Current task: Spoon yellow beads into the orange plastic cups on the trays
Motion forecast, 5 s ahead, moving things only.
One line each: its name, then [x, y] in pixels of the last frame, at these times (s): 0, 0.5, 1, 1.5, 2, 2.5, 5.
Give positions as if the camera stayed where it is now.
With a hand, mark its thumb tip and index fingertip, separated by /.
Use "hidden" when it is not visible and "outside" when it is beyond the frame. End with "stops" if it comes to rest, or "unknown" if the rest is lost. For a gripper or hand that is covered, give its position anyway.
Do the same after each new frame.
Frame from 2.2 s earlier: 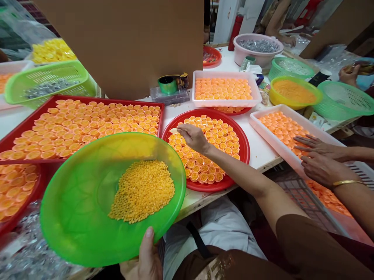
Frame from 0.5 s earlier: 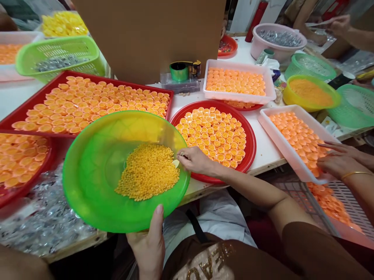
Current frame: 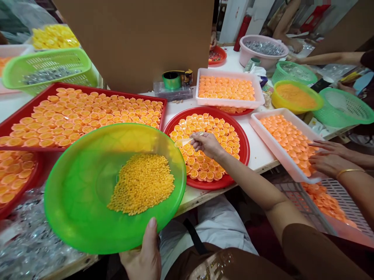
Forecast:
green plastic bowl of yellow beads: [116, 188] [117, 188] [120, 182] [118, 187] [117, 190] [116, 189] [123, 183]
small white plastic spoon: [186, 142] [183, 121] [171, 173] [191, 125] [188, 117] [190, 117] [176, 166]
left hand: [155, 217]/[131, 210] [153, 216]/[129, 210] [156, 215]/[130, 208] [154, 215]/[132, 210] [155, 219]/[145, 217] [154, 216]/[132, 210] [160, 215]/[140, 210]
right hand: [189, 133]/[190, 138] [186, 121]/[185, 124] [172, 164]/[176, 168] [192, 117]/[192, 122] [190, 111]/[190, 116] [191, 112]/[192, 116] [174, 161]/[177, 165]

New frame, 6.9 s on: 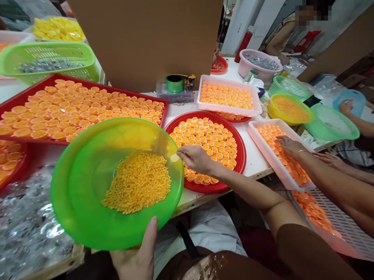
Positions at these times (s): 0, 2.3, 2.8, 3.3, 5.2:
small white plastic spoon: [176, 156] [175, 170] [201, 120] [195, 122] [171, 174]
right hand: [178, 152]/[179, 157] [178, 161]/[180, 165] [204, 110]/[206, 117] [200, 118]/[198, 124] [170, 167]/[174, 172]

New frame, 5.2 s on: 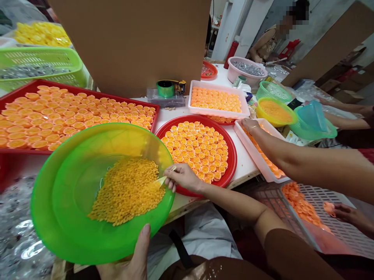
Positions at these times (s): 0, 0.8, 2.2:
small white plastic spoon: [162, 180] [197, 126] [196, 131]
left hand: [149, 223]/[121, 216] [149, 222]/[113, 213] [149, 222]/[118, 215]
right hand: [160, 173]/[164, 178] [198, 120]/[200, 124] [198, 125]/[199, 129]

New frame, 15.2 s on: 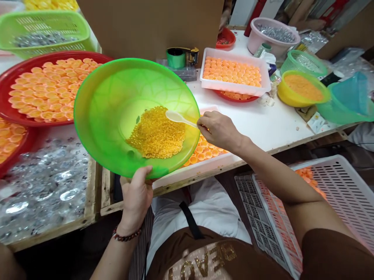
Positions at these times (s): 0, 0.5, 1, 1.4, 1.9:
green plastic bowl of yellow beads: [137, 118] [129, 87] [158, 115] [160, 117] [163, 117]
small white plastic spoon: [182, 120] [193, 104] [192, 115] [191, 122] [197, 128]
left hand: [153, 163]/[145, 160] [157, 148]/[143, 139] [166, 154]/[155, 146] [167, 151]/[155, 143] [172, 151]/[156, 141]
right hand: [199, 125]/[198, 129] [214, 112]/[211, 119] unknown

